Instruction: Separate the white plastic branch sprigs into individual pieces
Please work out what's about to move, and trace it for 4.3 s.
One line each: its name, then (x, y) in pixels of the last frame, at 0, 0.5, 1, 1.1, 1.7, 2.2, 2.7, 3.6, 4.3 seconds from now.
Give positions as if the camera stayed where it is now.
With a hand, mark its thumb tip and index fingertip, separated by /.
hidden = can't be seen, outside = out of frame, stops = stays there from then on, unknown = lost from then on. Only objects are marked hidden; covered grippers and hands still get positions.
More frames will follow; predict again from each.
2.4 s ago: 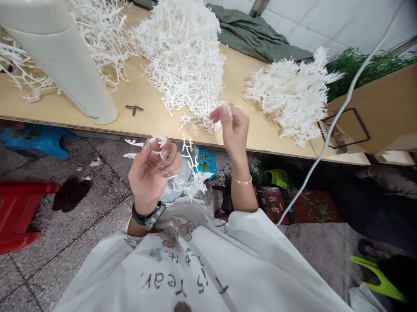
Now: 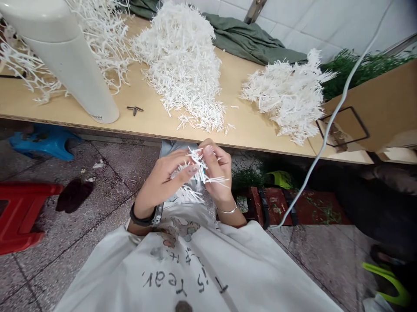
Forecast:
white plastic branch sprig: (197, 173) (192, 189) (188, 176) (191, 171) (190, 159) (188, 177) (176, 169) hidden (174, 154)
left hand: (196, 170)/(199, 175) (200, 177)/(185, 189) unknown
right hand: (202, 149)/(195, 161) (199, 170)/(209, 179) (262, 129)/(239, 157) (293, 113)/(264, 140) (200, 135)/(202, 156) (221, 132)/(208, 165) (198, 141)/(209, 161) (280, 124)/(239, 155) (221, 91)/(223, 96)

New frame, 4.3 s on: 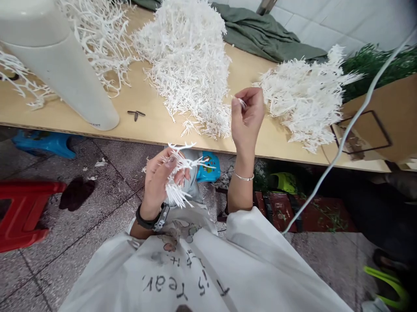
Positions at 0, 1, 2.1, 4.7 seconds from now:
white plastic branch sprig: (179, 175) (198, 173) (185, 152) (180, 156)
left hand: (171, 156)/(181, 165) (199, 165)/(203, 163) (187, 153)/(190, 144) (178, 152)/(175, 155)
right hand: (234, 98)/(234, 102) (207, 153)/(206, 156) (177, 165)/(186, 154) (169, 161)/(183, 151)

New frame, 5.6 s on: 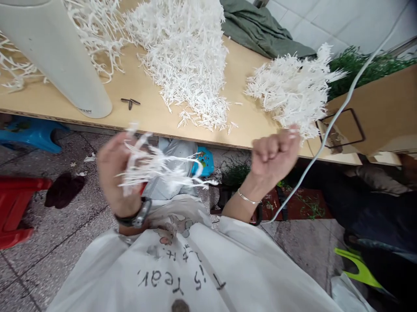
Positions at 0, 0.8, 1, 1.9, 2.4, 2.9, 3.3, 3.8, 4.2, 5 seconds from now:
white plastic branch sprig: (156, 166) (180, 160) (171, 164) (189, 174) (171, 160) (177, 155) (175, 157) (176, 158) (175, 158) (202, 167)
left hand: (138, 154)/(137, 155) (186, 146)/(188, 157) (175, 147)/(177, 160) (189, 159)/(192, 157) (166, 137)/(175, 144) (173, 134)/(180, 134) (171, 133)/(178, 131) (169, 133)/(177, 138) (168, 134)/(176, 135) (200, 143)/(204, 150)
right hand: (306, 134)/(274, 156) (189, 146)/(194, 158) (351, 86)/(297, 116) (221, 155)/(208, 174) (232, 101)/(237, 96) (203, 139)/(191, 143) (192, 153)/(181, 164) (176, 173)/(176, 167) (191, 165)/(178, 163) (230, 147)/(212, 156)

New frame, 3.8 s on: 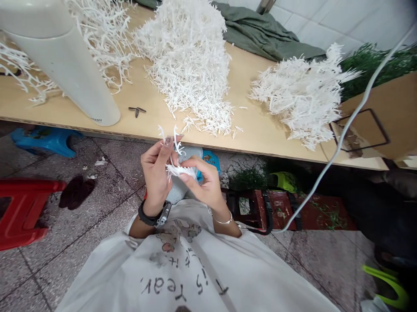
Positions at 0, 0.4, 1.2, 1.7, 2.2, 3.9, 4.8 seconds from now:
white plastic branch sprig: (179, 163) (177, 163) (204, 171) (163, 155) (184, 149) (195, 163) (192, 160)
left hand: (171, 139)/(179, 143) (170, 140)/(179, 141) (201, 149)/(206, 155) (138, 137)/(145, 137) (171, 140)/(180, 141) (179, 144)/(185, 150) (176, 141)/(185, 142)
right hand: (178, 177)/(178, 171) (193, 170)/(180, 168) (232, 152)/(214, 161) (277, 90)/(266, 89) (182, 160)/(195, 160) (253, 128)/(237, 141) (260, 121)/(245, 146)

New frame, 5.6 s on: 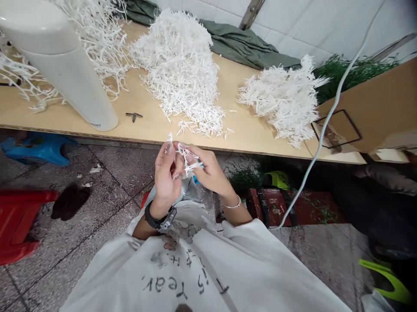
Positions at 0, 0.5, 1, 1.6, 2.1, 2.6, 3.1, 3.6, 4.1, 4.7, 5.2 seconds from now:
white plastic branch sprig: (186, 159) (200, 164) (179, 151) (188, 171) (260, 186) (206, 165) (208, 196) (212, 194) (209, 180) (206, 165) (195, 190)
left hand: (172, 146)/(177, 148) (172, 148)/(181, 159) (157, 143)/(170, 134) (187, 159)/(186, 171) (135, 134)/(148, 141) (202, 116)/(213, 127) (232, 176)/(210, 188) (223, 184)/(204, 205) unknown
right hand: (187, 156)/(190, 166) (224, 136)/(216, 164) (220, 133)/(219, 163) (210, 141)/(212, 171) (248, 124)/(232, 155) (239, 138)/(228, 166) (229, 153)/(235, 179) (235, 162)/(237, 184) (263, 134)/(246, 160) (227, 128)/(213, 136) (200, 170)/(205, 187)

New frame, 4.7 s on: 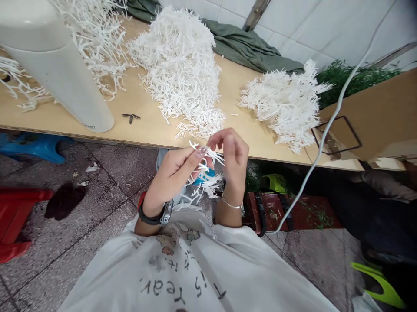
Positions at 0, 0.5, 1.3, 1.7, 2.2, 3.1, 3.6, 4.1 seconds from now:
white plastic branch sprig: (205, 173) (193, 201) (194, 196) (195, 174) (197, 170) (213, 190) (218, 185) (217, 180)
left hand: (203, 151)/(208, 168) (198, 180)/(188, 195) (176, 156)/(183, 190) (176, 141)/(188, 166) (163, 135)/(179, 160) (183, 154)/(175, 127) (214, 197)/(211, 167) (215, 189)/(212, 182)
right hand: (228, 136)/(213, 142) (198, 181)/(204, 197) (261, 147)/(237, 169) (210, 126)/(216, 126) (216, 130)/(204, 136) (227, 181)/(216, 180) (216, 184)/(213, 173) (209, 182)/(223, 185)

